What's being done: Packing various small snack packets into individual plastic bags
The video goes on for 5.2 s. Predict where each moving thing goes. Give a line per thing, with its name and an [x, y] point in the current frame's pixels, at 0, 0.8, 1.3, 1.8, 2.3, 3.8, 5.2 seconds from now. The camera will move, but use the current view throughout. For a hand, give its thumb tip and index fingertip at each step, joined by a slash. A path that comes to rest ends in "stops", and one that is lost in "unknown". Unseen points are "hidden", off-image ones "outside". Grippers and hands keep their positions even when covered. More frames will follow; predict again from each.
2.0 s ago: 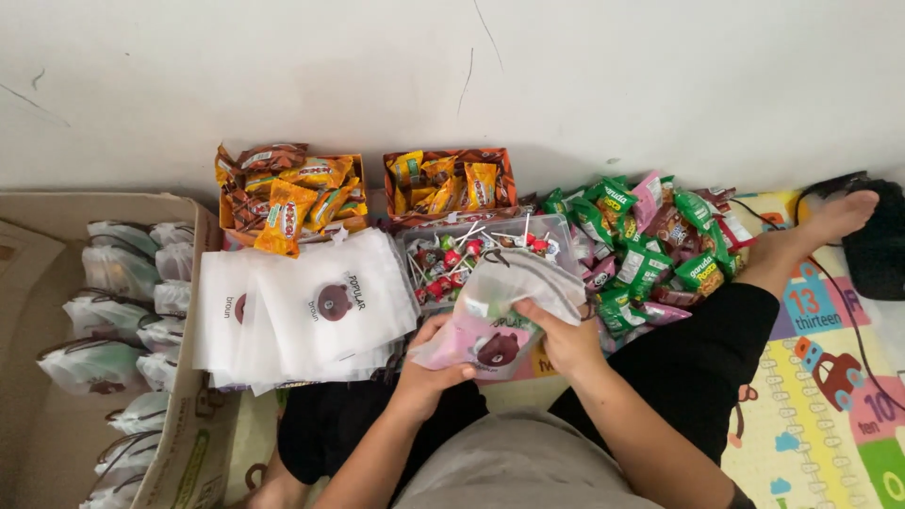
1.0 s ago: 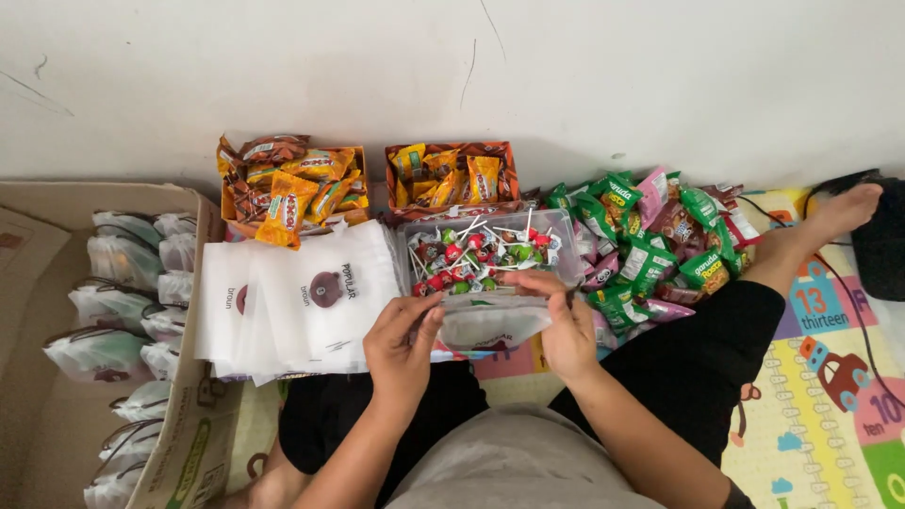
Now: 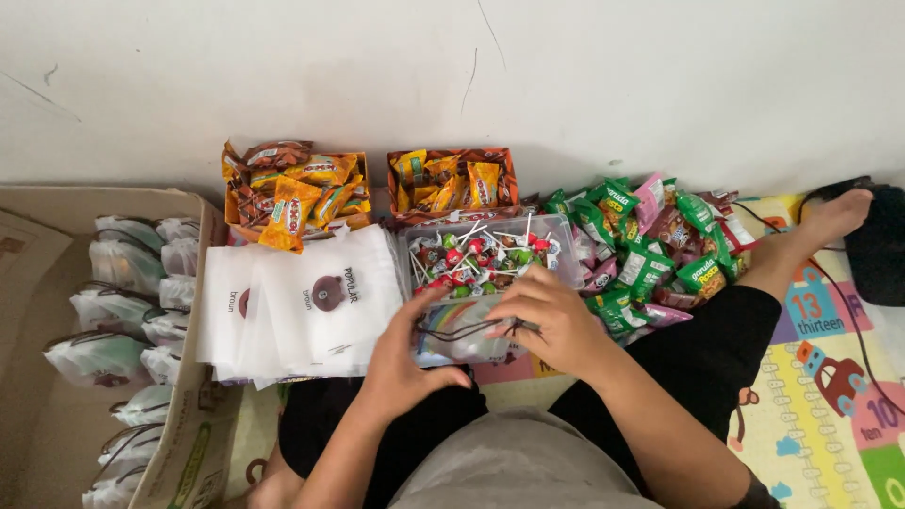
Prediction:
frosted bear drawstring bag with pink and green snacks: [464, 331] [489, 312] [511, 295] [499, 306] [498, 319] [512, 336] [477, 297]
left hand: [472, 380]/[430, 291] [499, 349]/[467, 291] [478, 341]/[427, 309] [520, 368]/[464, 264] [510, 380]/[474, 281] [499, 384]/[490, 301] [476, 340]/[428, 274]
right hand: [490, 328]/[487, 316] [560, 271]/[571, 228] [496, 351]/[523, 287] [523, 336]/[524, 277] [537, 315]/[506, 265] [557, 197]/[569, 138] [479, 357]/[500, 273]

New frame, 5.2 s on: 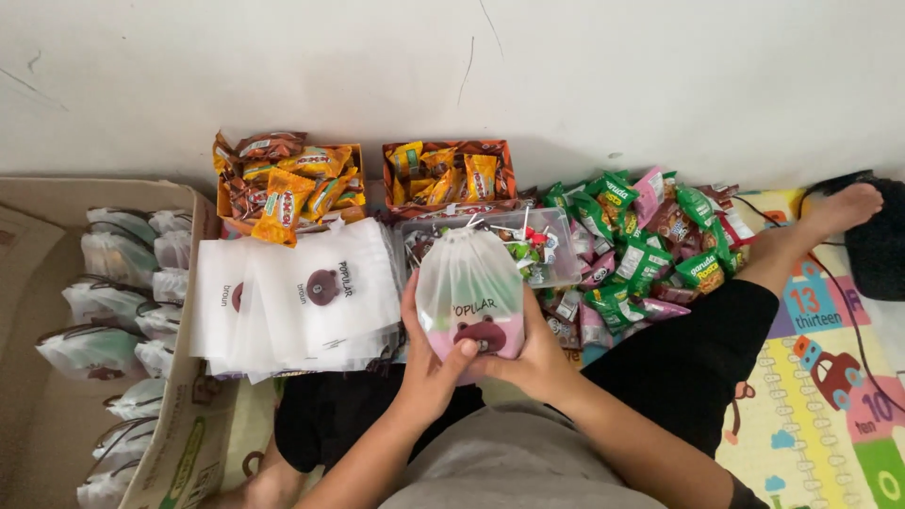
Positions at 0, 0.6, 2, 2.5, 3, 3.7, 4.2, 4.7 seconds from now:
frosted bear drawstring bag with pink and green snacks: [470, 297] [468, 298] hidden hidden hidden [87, 395] stops
green Garuda Rosta snack packet: [643, 262] [643, 262] [643, 262] [643, 262] [637, 263] [651, 257] [514, 315] [491, 327]
left hand: [468, 341]/[421, 273] [502, 368]/[449, 272] unknown
right hand: [471, 358]/[495, 272] [472, 355]/[487, 295] [578, 285]/[577, 277] [596, 284]/[596, 274] [642, 268]/[663, 258] [631, 266]/[656, 255] [533, 349]/[555, 285] [490, 349]/[498, 306]

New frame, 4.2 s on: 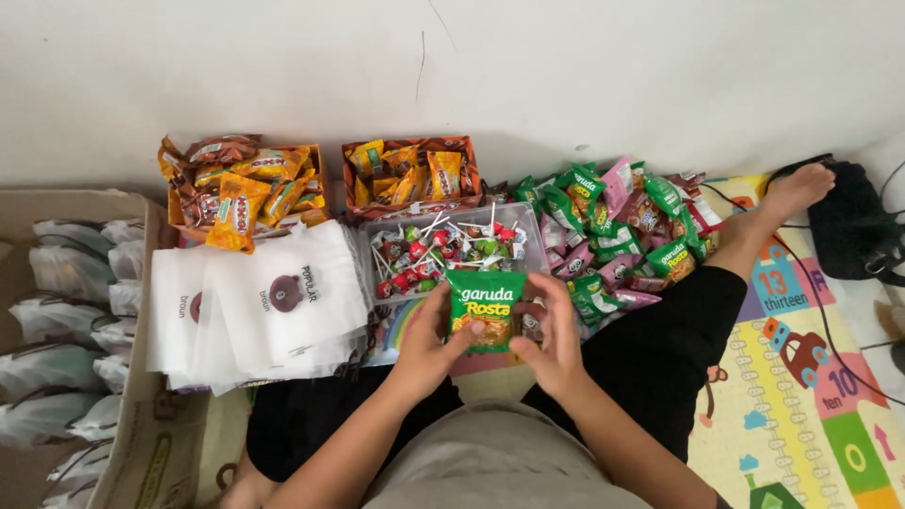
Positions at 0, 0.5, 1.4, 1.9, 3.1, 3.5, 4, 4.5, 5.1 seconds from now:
green Garuda Rosta snack packet: [484, 311] [463, 324] [385, 218] stops
brown Hello Panda snack packet: [534, 314] [534, 314] [534, 314] [534, 314] [534, 314] [532, 316] [593, 300] [494, 298] [449, 322]
pink Hello Panda snack packet: [567, 317] [567, 317] hidden hidden [629, 257] [609, 267] stops
left hand: [482, 325]/[463, 280] [468, 329]/[450, 301] [453, 310]/[442, 275] [456, 243]/[426, 197] [445, 247]/[424, 208] [451, 249]/[415, 199] [445, 266]/[426, 226] [463, 281]/[469, 288] [440, 318]/[439, 317]
right hand: [505, 344]/[525, 278] [465, 345]/[472, 301] [463, 224]/[491, 187] [562, 299]/[581, 273] [623, 262]/[636, 242] [536, 332]/[548, 295] [602, 291]/[604, 273] [521, 308]/[542, 270] [470, 314]/[474, 305]

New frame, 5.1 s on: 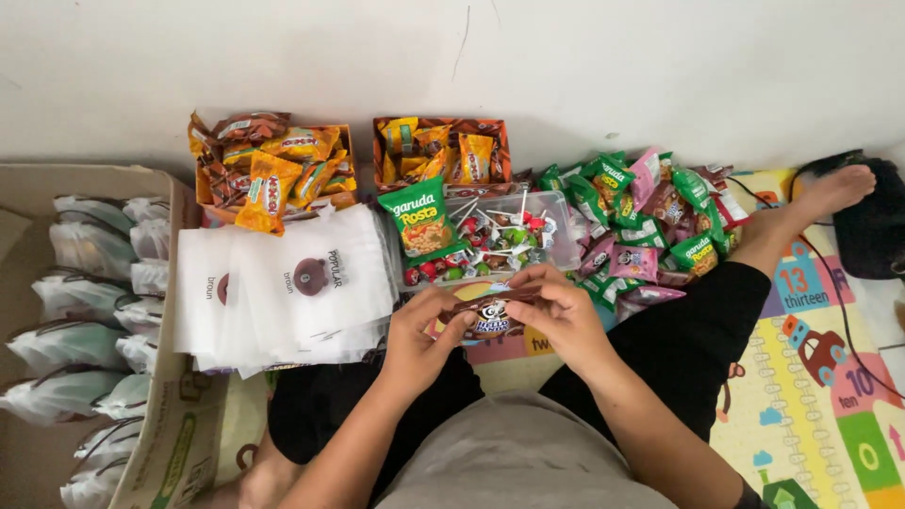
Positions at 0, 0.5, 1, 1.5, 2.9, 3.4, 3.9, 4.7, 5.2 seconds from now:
frosted bear drawstring bag: [311, 277] [311, 277] [311, 277] [311, 277] [311, 277] [311, 277] [315, 270] [369, 256] [372, 267]
brown Hello Panda snack packet: [488, 314] [423, 240] stops
yellow-orange wrapped snack bar: [475, 157] [475, 157] [475, 157] [470, 153] [442, 258] [421, 265] [416, 272] stops
left hand: [473, 309]/[472, 307] [432, 300]/[424, 275] [441, 322]/[431, 275] [456, 333]/[457, 288] [381, 299]/[370, 278] [369, 279]/[351, 264] [382, 280]/[358, 241] [379, 303]/[379, 271] [402, 318]/[422, 288]
right hand: [503, 306]/[507, 296] [442, 241]/[455, 216] [465, 198]/[475, 175] [502, 156]/[463, 151] [456, 267]/[458, 248] [441, 266]/[445, 247] [438, 285]/[431, 272] [449, 256]/[438, 250] [436, 293]/[427, 291]

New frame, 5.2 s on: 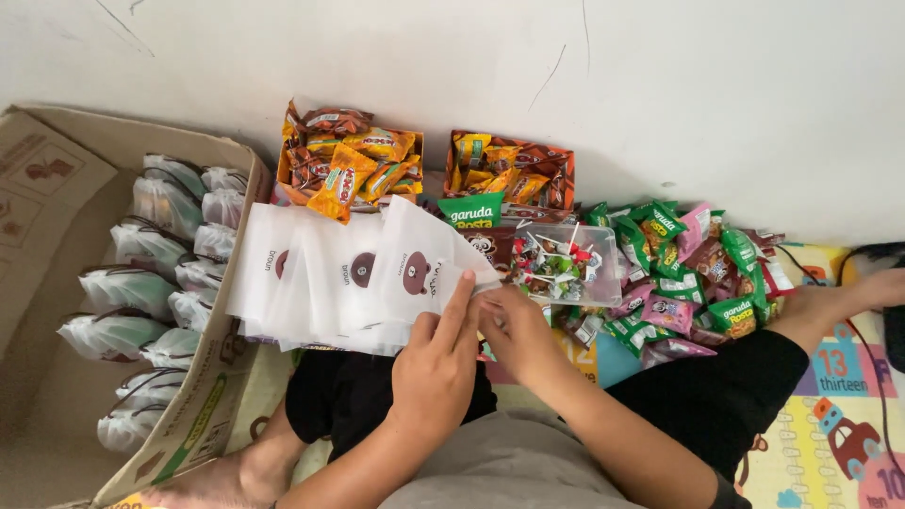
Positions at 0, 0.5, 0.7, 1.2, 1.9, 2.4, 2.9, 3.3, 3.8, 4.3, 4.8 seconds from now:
frosted bear drawstring bag: [423, 271] [402, 281] [402, 280] [414, 265] [469, 277] [481, 287] [472, 310] [358, 265] [395, 268] [464, 280] [485, 304]
green Garuda Rosta snack packet: [471, 213] [468, 214] [480, 220] [530, 259] [448, 277] [453, 276] [442, 315] [333, 285] [373, 295] [437, 302] [462, 316]
brown Hello Panda snack packet: [488, 247] [488, 247] [488, 247] [488, 247] [488, 247] [488, 247] [488, 247] [483, 256] [553, 232] [521, 262] [453, 283]
left hand: [449, 324]/[472, 299] [399, 313]/[410, 271] [405, 315]/[412, 268] [434, 311]/[434, 256] [510, 355]/[553, 324] [384, 254]/[415, 256] [448, 310]/[433, 287] [334, 268]/[318, 264] [367, 277]/[354, 268] [438, 288]/[419, 267] [469, 325]/[444, 272]
right hand: [480, 307]/[471, 304] [489, 217]/[484, 187] [489, 227]/[489, 197] [576, 266]/[605, 268] [501, 310]/[502, 320] [501, 300]/[499, 304] [500, 301]/[493, 301] [498, 268]/[493, 252] [554, 237]/[571, 225] [597, 264]/[553, 257] [546, 316]/[504, 301]

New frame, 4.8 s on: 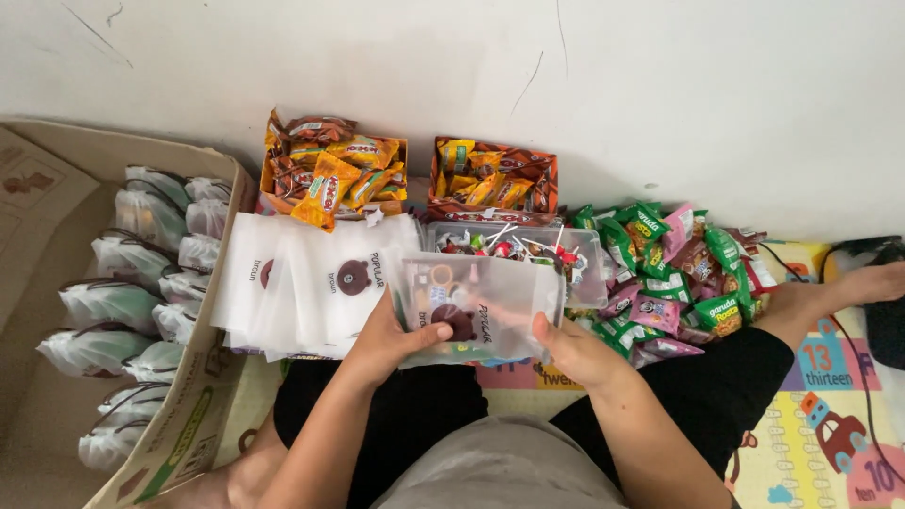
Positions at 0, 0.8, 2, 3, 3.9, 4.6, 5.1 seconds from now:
frosted bear drawstring bag: [472, 310] [419, 276] [438, 316] [471, 321] [461, 261] [503, 356] [512, 346]
green Garuda Rosta snack packet: [450, 322] [419, 300] hidden hidden hidden [515, 334] [518, 331]
brown Hello Panda snack packet: [438, 290] [370, 275] [399, 294] [426, 308] [403, 275] [499, 353] [498, 351]
yellow-orange wrapped snack bar: hidden hidden [547, 323] [446, 317] hidden hidden hidden
left hand: [457, 331]/[431, 279] [400, 294]/[386, 274] [401, 305]/[405, 286] [460, 348]/[433, 277] [410, 273]/[404, 253] [479, 354]/[472, 302] [485, 358]/[480, 300]
right hand: [534, 320]/[492, 306] [538, 287]/[536, 269] [565, 336]/[570, 341] [517, 325]/[511, 320] [563, 302]/[600, 252] [521, 325]/[537, 278] [556, 319]/[558, 277]

